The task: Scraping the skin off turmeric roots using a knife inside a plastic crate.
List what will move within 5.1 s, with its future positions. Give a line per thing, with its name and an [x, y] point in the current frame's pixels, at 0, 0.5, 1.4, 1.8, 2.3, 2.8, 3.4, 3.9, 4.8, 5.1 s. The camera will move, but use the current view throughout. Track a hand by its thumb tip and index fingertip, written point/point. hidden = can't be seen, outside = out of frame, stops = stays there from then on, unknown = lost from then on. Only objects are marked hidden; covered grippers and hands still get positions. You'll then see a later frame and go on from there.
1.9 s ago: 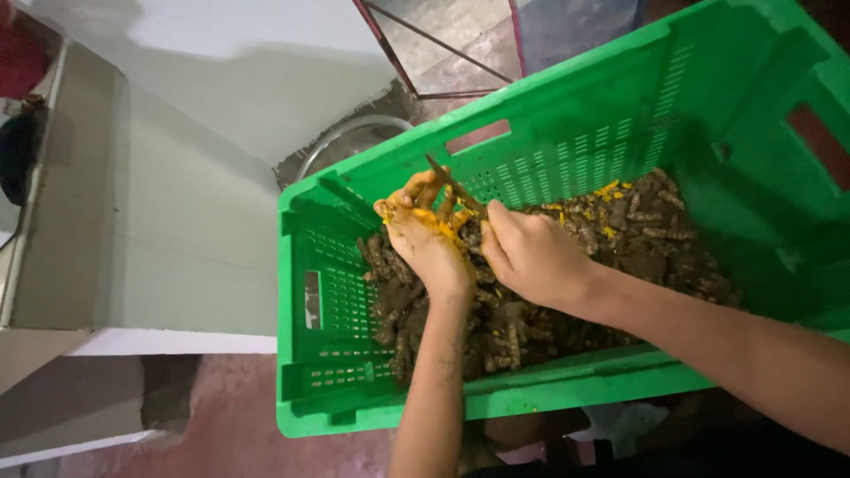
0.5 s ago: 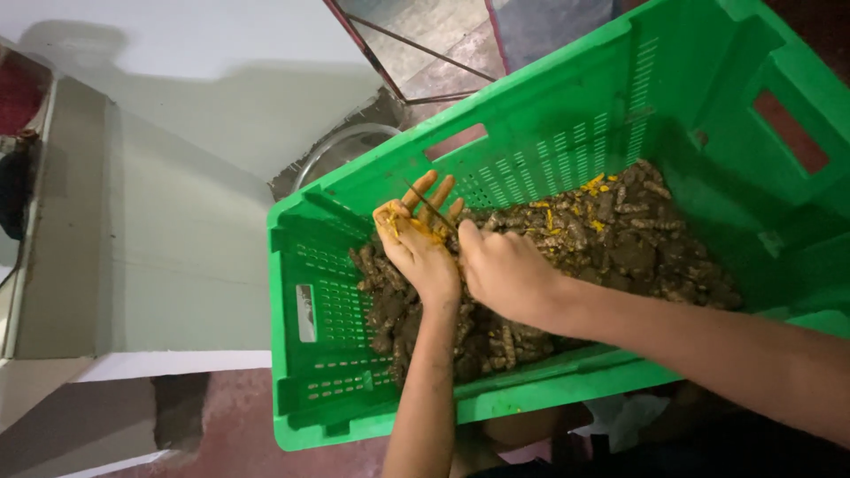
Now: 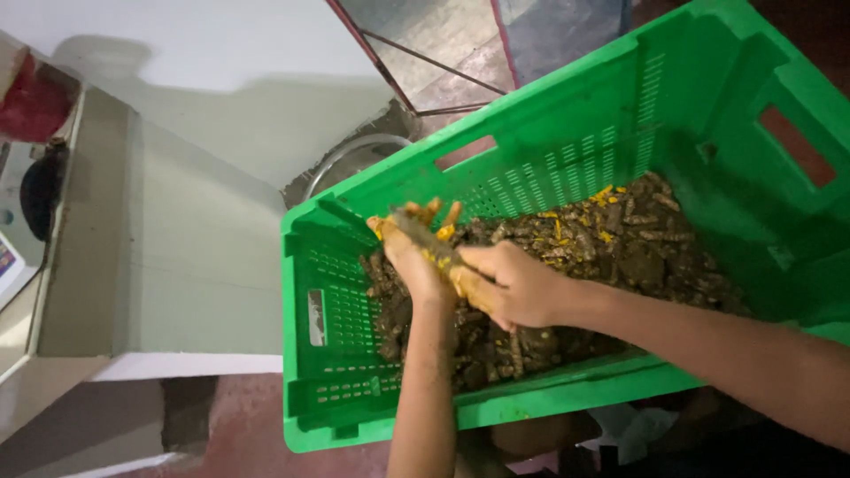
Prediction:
small pointed knife: [432, 243] [456, 220] [456, 184] [445, 203] [443, 190] [451, 195] [442, 217] [443, 198] [436, 201] [446, 225]
partly peeled turmeric root: [422, 242] [457, 247] [473, 227] [455, 227] [454, 223] [450, 222] [435, 220] [447, 222] [454, 241] [457, 247]
left hand: [370, 222]/[404, 211] [451, 212]/[446, 202] [443, 200]/[454, 178] [424, 214]/[454, 183] [426, 211]/[453, 181] [433, 218]/[425, 180] [421, 209]/[431, 177] [405, 201]/[453, 177] [420, 207]/[453, 192] [429, 212]/[456, 198]
right hand: [456, 271]/[461, 300] [472, 246]/[470, 221] [490, 217]/[475, 183] [483, 240]/[451, 201] [478, 236]/[446, 188] [492, 241]/[462, 199] [481, 256]/[452, 220] [491, 229]/[455, 189] [479, 227]/[454, 206] [480, 233]/[438, 212]

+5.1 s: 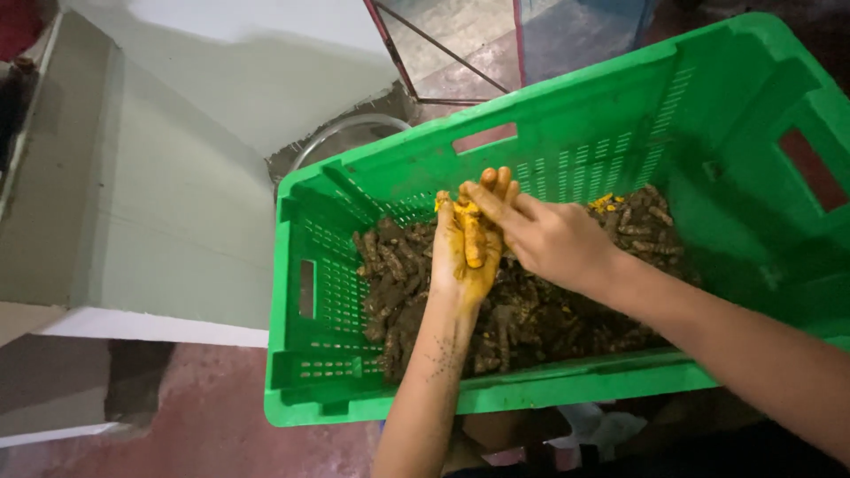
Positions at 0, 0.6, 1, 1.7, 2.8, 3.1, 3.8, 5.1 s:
small pointed knife: [473, 206] [464, 208] [464, 205] [462, 200] [474, 189] [457, 208] [487, 207] [493, 200]
partly peeled turmeric root: [471, 232] [467, 244] [473, 241] [476, 239] [477, 229] [480, 239] [485, 231] [489, 227]
left hand: [445, 195]/[479, 181] [443, 198]/[485, 191] [452, 185]/[490, 183] [451, 188]/[505, 175] [441, 184]/[505, 164] [461, 189]/[514, 174] [473, 185]/[489, 203] [478, 194]/[488, 212]
right hand: [505, 218]/[467, 191] [499, 236]/[467, 205] [500, 226]/[467, 195] [502, 227]/[472, 200] [508, 216]/[486, 189] [490, 233]/[467, 215] [506, 222]/[515, 212] [507, 215]/[502, 197]

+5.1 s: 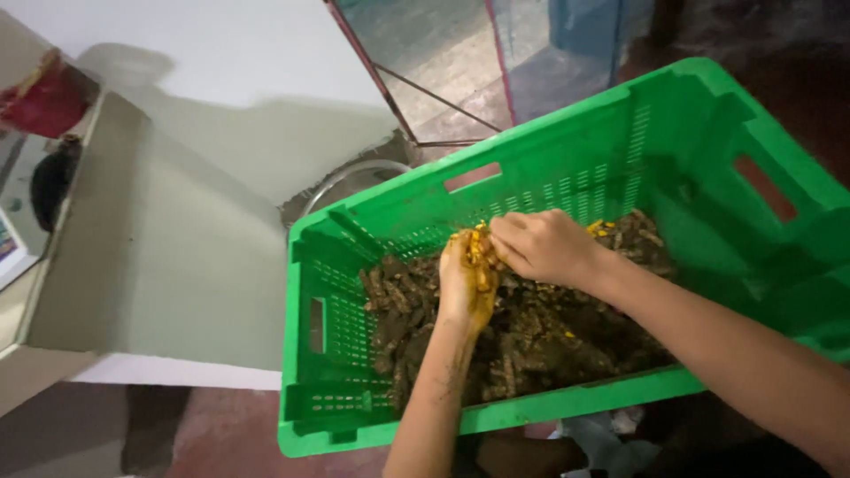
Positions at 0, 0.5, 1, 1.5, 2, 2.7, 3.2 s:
small pointed knife: [481, 231] [481, 241] [470, 233] [499, 216] [520, 217] [521, 200] [512, 189]
partly peeled turmeric root: [479, 255] [474, 270] [468, 264] [478, 267] [479, 248] [493, 253] [491, 224]
left hand: [468, 227]/[478, 241] [469, 233]/[482, 248] [467, 231]/[479, 243] [478, 244]/[494, 252] [489, 256]/[484, 233] [498, 239]/[493, 235] [451, 224]/[458, 218]
right hand: [494, 244]/[489, 227] [496, 251]/[505, 243] [491, 250]/[488, 238] [510, 231]/[518, 237] [533, 243]/[533, 217] [517, 229]/[535, 243] [499, 233]/[501, 225]

